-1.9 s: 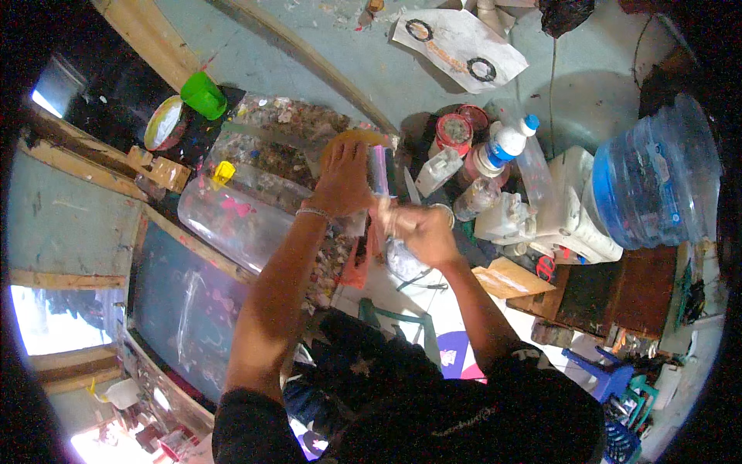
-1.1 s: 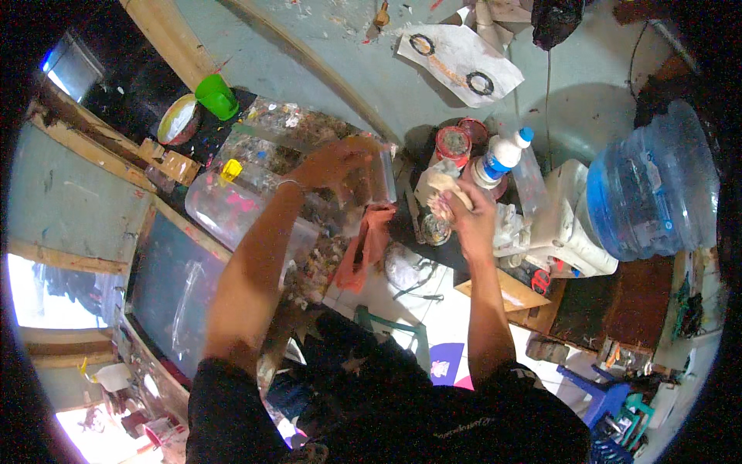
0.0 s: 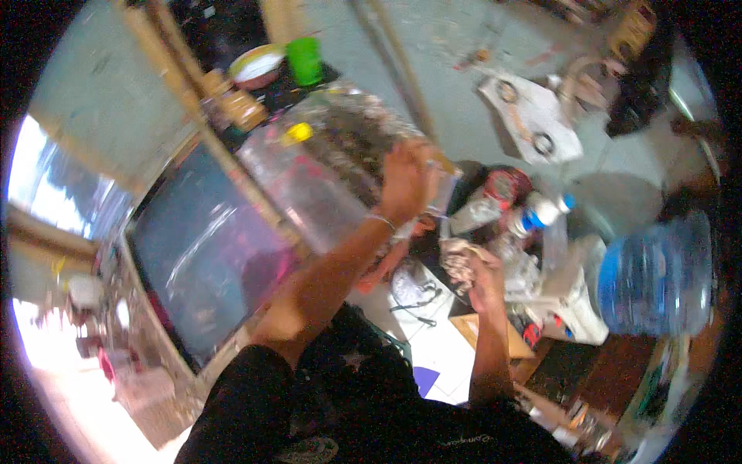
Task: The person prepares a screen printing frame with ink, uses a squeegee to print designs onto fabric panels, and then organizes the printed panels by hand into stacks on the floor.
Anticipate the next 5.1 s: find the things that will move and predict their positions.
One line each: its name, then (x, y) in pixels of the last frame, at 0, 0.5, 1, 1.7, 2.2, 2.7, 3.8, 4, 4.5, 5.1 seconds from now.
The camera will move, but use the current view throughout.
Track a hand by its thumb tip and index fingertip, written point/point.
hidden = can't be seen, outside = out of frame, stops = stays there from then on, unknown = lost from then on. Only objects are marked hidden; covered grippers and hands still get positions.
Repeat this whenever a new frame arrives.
small metal squeegee: (436, 186) (420, 191) (420, 191) (420, 191) (420, 191) (420, 191) (420, 191) (420, 191) (428, 197) (427, 198)
patterned beige rag: (457, 262) (289, 304) (241, 309) (378, 275) (424, 279) (424, 258) (477, 233) (476, 222) (453, 203) (445, 210)
pale pink plastic bottle: (144, 389) (144, 389) (147, 390) (267, 308) (361, 271) (374, 254) (147, 408) (157, 413) hidden hidden
left hand: (432, 167)/(433, 151) (264, 302)/(251, 295) (148, 391)/(135, 405) (278, 336)/(249, 273) (361, 293)/(370, 231) (358, 286)/(349, 212) (135, 386)/(121, 396) (214, 324)/(161, 293) (430, 220)/(447, 172) (426, 222)/(437, 172)
right hand: (466, 251)/(456, 244) (285, 282)/(284, 268) (237, 302)/(231, 291) (385, 269)/(376, 251) (428, 270)/(425, 254) (439, 252)/(425, 231) (487, 226)/(484, 209) (481, 219)/(481, 204) (453, 206)/(450, 191) (448, 208)/(444, 196)

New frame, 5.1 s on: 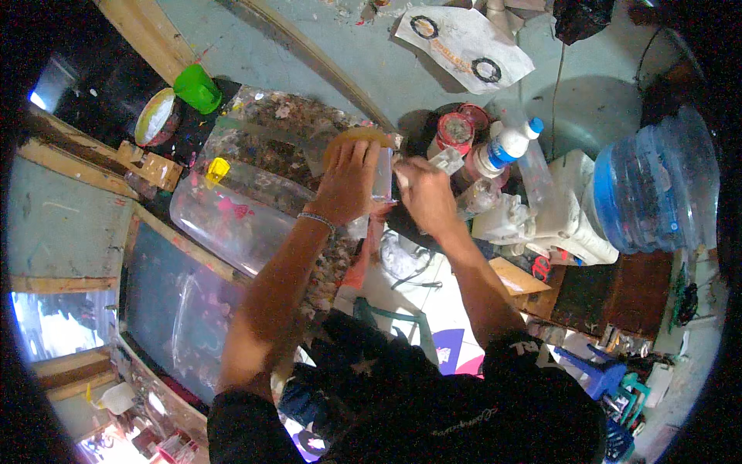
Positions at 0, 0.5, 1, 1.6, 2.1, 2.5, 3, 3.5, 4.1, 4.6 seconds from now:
small metal squeegee: (377, 174) (375, 171) (370, 167) (363, 174) (383, 171) (381, 173) (376, 168) (382, 167) (318, 161) (172, 353)
patterned beige rag: (401, 180) (410, 171) (434, 237) (426, 189) (409, 154) (409, 196) (400, 233) (406, 136) (512, 186) (378, 227)
left hand: (386, 198)/(377, 141) (378, 188)/(370, 139) (378, 179)/(368, 134) (374, 168)/(381, 146) (381, 160)/(389, 142) (377, 158)/(384, 144) (374, 153)/(384, 138) (377, 155)/(381, 138) (349, 198)/(314, 155) (170, 349)/(156, 342)
right hand: (404, 177)/(395, 165) (402, 169)/(401, 159) (432, 228)/(427, 223) (426, 185)/(423, 178) (410, 159)/(403, 148) (404, 192)/(402, 183) (405, 226)/(400, 219) (401, 135)/(400, 130) (499, 164)/(492, 158) (363, 212)/(358, 201)

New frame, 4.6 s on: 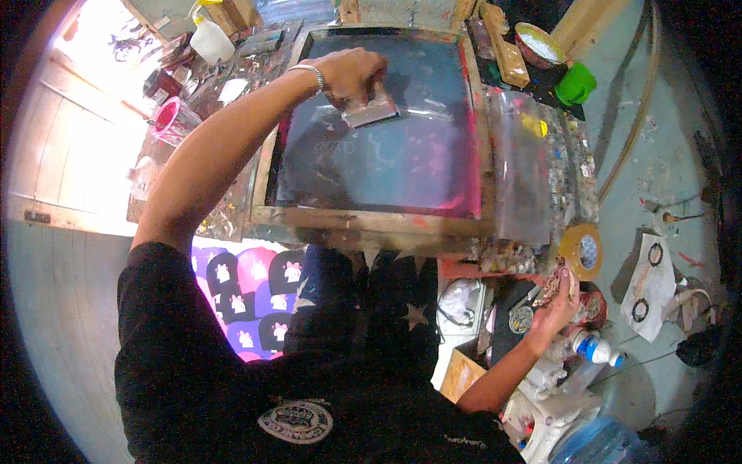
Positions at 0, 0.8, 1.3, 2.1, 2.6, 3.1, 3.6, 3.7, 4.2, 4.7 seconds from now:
small metal squeegee: (368, 106) (387, 112) (389, 112) (388, 115) (390, 113) (411, 86) (380, 208) (384, 209) (368, 205) (314, 93)
patterned beige rag: (554, 285) (553, 294) (550, 291) (549, 290) (545, 289) (567, 294) (593, 277) (595, 278) (577, 257) (576, 259)
left hand: (369, 102)/(368, 82) (392, 110)/(410, 99) (391, 115)/(414, 95) (391, 114)/(412, 95) (396, 109)/(410, 98) (418, 64)/(404, 44) (374, 222)/(388, 203) (376, 225)/(388, 207) (369, 232)/(374, 205) (294, 90)/(286, 76)
right hand: (565, 271)/(567, 263) (566, 284)/(567, 277) (563, 280)/(565, 272) (564, 280)/(565, 273) (563, 278)/(564, 270) (570, 286)/(570, 282) (582, 264)/(581, 261) (585, 264)/(585, 260) (583, 251)/(584, 243) (586, 256)/(587, 250)

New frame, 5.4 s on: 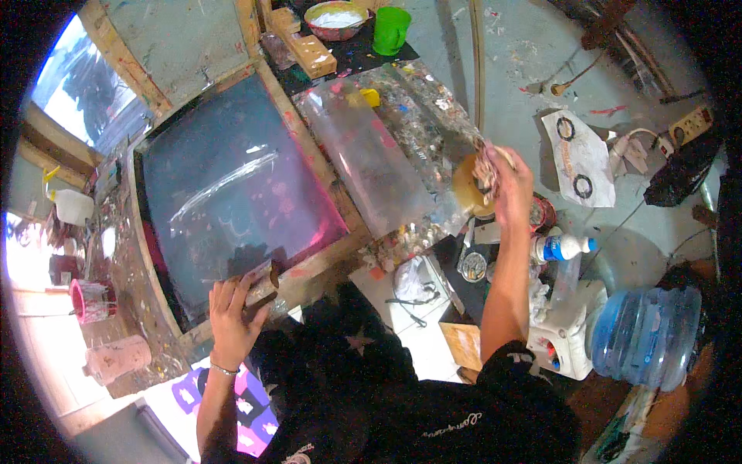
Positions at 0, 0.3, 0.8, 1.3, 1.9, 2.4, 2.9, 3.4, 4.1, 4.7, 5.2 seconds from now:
small metal squeegee: (257, 285) (253, 284) (253, 284) (253, 284) (151, 215) (239, 276) (264, 281) (268, 282) (267, 289) (262, 284) (263, 283)
patterned beige rag: (485, 172) (449, 102) (371, 66) stops
wooden screen printing frame: (232, 191) (232, 191) (232, 191) (232, 191) (214, 142) (213, 192) (228, 194) stops
translucent plastic sheet: (365, 157) (365, 157) (365, 157) (363, 152) (240, 280) hidden hidden hidden hidden hidden hidden
left hand: (265, 307)/(250, 277) (255, 324)/(209, 283) (255, 341)/(211, 313) (261, 309)/(239, 285) (161, 281)/(133, 236) (241, 312)/(210, 278) (265, 311)/(244, 288) (267, 314)/(245, 290) (267, 317)/(247, 292) (262, 312)/(241, 288) (263, 310)/(241, 287)
right hand: (493, 151)/(491, 148) (446, 87)/(441, 86) (398, 84)/(395, 74) (411, 180)/(419, 160) (281, 312)/(266, 279) (286, 351)/(273, 333) (397, 201)/(395, 192) (361, 106)/(376, 97) (371, 100)/(379, 94) (439, 207)/(444, 203) (442, 208)/(449, 202)

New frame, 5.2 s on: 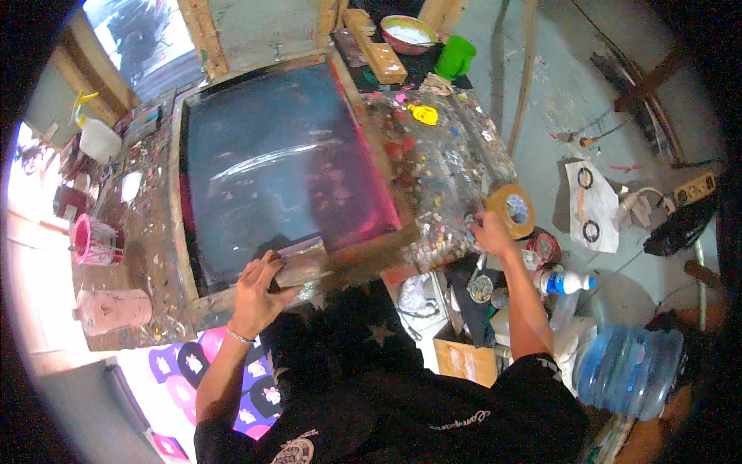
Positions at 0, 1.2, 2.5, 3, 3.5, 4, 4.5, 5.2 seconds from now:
small metal squeegee: (300, 262) (271, 188) (305, 266) (305, 270) (302, 263) (301, 265) (304, 271) (306, 274)
wooden screen printing frame: (278, 172) (270, 157) (274, 174) (274, 177) (280, 173) stops
small yellow wrapper: (424, 114) (424, 114) (424, 114) (424, 114) (424, 114) (424, 114) (402, 116) (406, 117)
left hand: (294, 289)/(279, 261) (263, 251)/(242, 205) (297, 295)/(285, 264) (295, 299)/(285, 266) (297, 291)/(282, 262) (296, 290)/(282, 264) (294, 299)/(283, 269) (293, 301)/(286, 273)
right hand: (471, 227)/(477, 223) (427, 211)/(430, 184) (427, 223)/(423, 188) (434, 227)/(424, 190) (419, 222)/(422, 190) (416, 128)/(424, 125) (404, 119)/(410, 119) (413, 121)/(416, 119)

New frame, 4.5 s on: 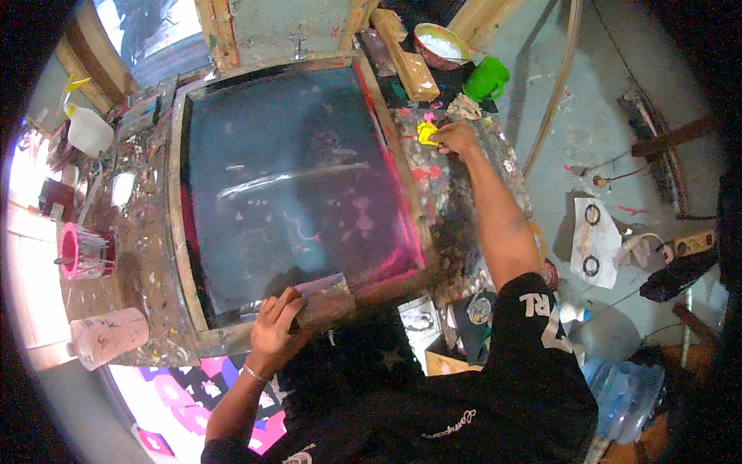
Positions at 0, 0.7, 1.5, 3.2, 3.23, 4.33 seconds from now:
right hand: (429, 137)/(434, 137) (438, 140)/(441, 138) (438, 139)/(438, 137) (439, 139)/(440, 137) (439, 139)/(440, 137) (473, 258)/(477, 238)

